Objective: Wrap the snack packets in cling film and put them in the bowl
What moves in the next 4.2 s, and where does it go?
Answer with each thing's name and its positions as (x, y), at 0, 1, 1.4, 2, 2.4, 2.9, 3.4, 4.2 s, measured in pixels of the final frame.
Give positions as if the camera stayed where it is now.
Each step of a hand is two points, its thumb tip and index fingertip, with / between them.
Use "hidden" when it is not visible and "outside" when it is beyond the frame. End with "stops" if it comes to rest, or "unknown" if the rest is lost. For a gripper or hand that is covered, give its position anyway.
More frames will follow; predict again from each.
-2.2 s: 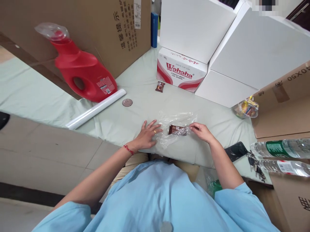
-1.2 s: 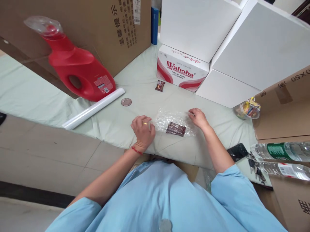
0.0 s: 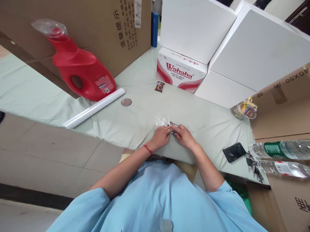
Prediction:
brown snack packet: (173, 128) (174, 129) (175, 129) (177, 128) (176, 129) (176, 130) (166, 127) (180, 127)
sheet of cling film: (172, 126) (174, 129) (174, 129) (179, 129) (183, 131) (181, 132) (167, 127) (181, 127)
left hand: (167, 134)/(175, 132) (160, 126)/(161, 125) (159, 120)/(155, 123) (178, 131)/(181, 130) (173, 141)/(181, 133) (174, 141)/(181, 134) (171, 144)/(177, 138) (165, 141)/(168, 139)
right hand: (176, 134)/(170, 126) (173, 139)/(167, 133) (173, 140)/(167, 133) (173, 143)/(169, 141) (201, 133)/(197, 133) (192, 134)/(192, 135) (170, 124)/(170, 125) (183, 127)/(183, 126)

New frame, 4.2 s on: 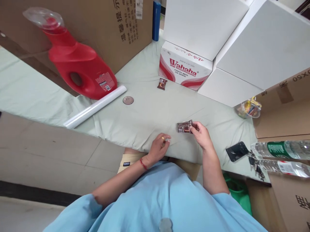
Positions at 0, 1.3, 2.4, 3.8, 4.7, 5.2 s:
brown snack packet: (185, 127) hidden (251, 104) (252, 100) hidden hidden
sheet of cling film: (185, 127) hidden (251, 104) (252, 100) hidden hidden
left hand: (169, 141)/(172, 139) (151, 137)/(159, 127) (149, 135)/(155, 129) (151, 137)/(158, 125) (152, 126)/(152, 128) (167, 94)/(167, 87)

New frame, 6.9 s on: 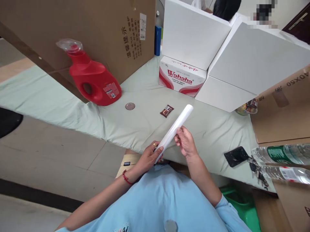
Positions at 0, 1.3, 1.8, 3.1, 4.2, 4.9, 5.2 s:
roll of cling film: (172, 133) (168, 133) (169, 135) (168, 140) (158, 141) (152, 138) (152, 139)
left hand: (164, 146)/(164, 149) (160, 143)/(163, 155) (162, 143)/(162, 157) (167, 137)/(169, 144) (162, 136)/(159, 136) (159, 135)/(154, 133) (157, 135)/(152, 132)
right hand: (178, 128)/(175, 129) (171, 137)/(172, 141) (169, 139)/(173, 144) (174, 140)/(176, 144) (193, 138)/(193, 142) (195, 136)/(196, 140) (199, 138)/(200, 142)

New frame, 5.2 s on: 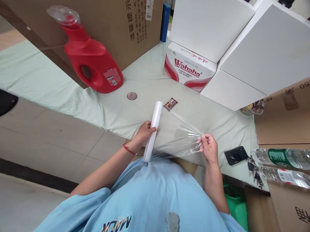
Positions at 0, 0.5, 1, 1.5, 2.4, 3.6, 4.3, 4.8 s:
roll of cling film: (153, 131) (151, 128) (150, 127) (150, 126) (151, 129) (152, 130) (148, 129) (131, 127)
left hand: (159, 129)/(154, 125) (157, 128)/(153, 121) (157, 126)/(153, 122) (158, 123)/(153, 121) (157, 121)/(152, 121) (159, 122)/(153, 121) (155, 120)/(150, 121) (138, 118)/(132, 118)
right hand: (202, 135)/(202, 139) (206, 136)/(205, 138) (208, 136)/(208, 139) (207, 137)/(207, 141) (203, 139)/(203, 142) (214, 139)/(214, 142) (168, 128)/(172, 119) (170, 128)/(173, 119)

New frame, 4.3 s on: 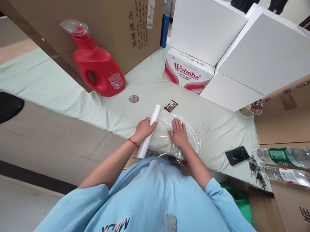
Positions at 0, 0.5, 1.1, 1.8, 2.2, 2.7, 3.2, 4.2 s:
brown snack packet: (171, 106) (171, 106) (171, 106) (171, 106) (171, 106) (169, 105) (188, 107) (183, 129)
roll of cling film: (149, 131) (133, 128) (115, 109) (103, 112) stops
left hand: (156, 122)/(152, 123) (140, 119)/(134, 120) (121, 110)/(115, 106) (169, 125)/(171, 120) (169, 125)/(170, 116) (171, 126)/(170, 117) (169, 126)/(171, 117) (170, 123)/(172, 115)
right hand: (169, 129)/(172, 120) (171, 130)/(174, 121) (171, 130)/(174, 121) (171, 130)/(173, 121) (182, 122)/(180, 119) (175, 109)/(170, 103) (184, 108)/(188, 107) (183, 134)/(183, 127)

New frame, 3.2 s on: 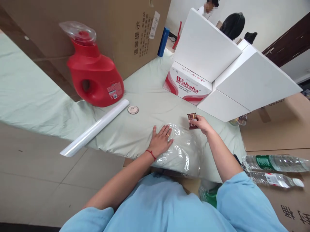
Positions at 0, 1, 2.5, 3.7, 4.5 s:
brown snack packet: (193, 121) (187, 142) (190, 127) stops
sheet of cling film: (178, 150) (178, 150) (175, 138) (180, 133) (180, 132)
left hand: (173, 139)/(173, 129) (172, 136)/(174, 127) (170, 123)/(172, 116) (164, 123)/(164, 120) (178, 113)/(177, 114)
right hand: (187, 121)/(190, 119) (186, 146)/(185, 139) (196, 124)/(195, 124) (203, 123)/(202, 123) (202, 119)/(202, 120)

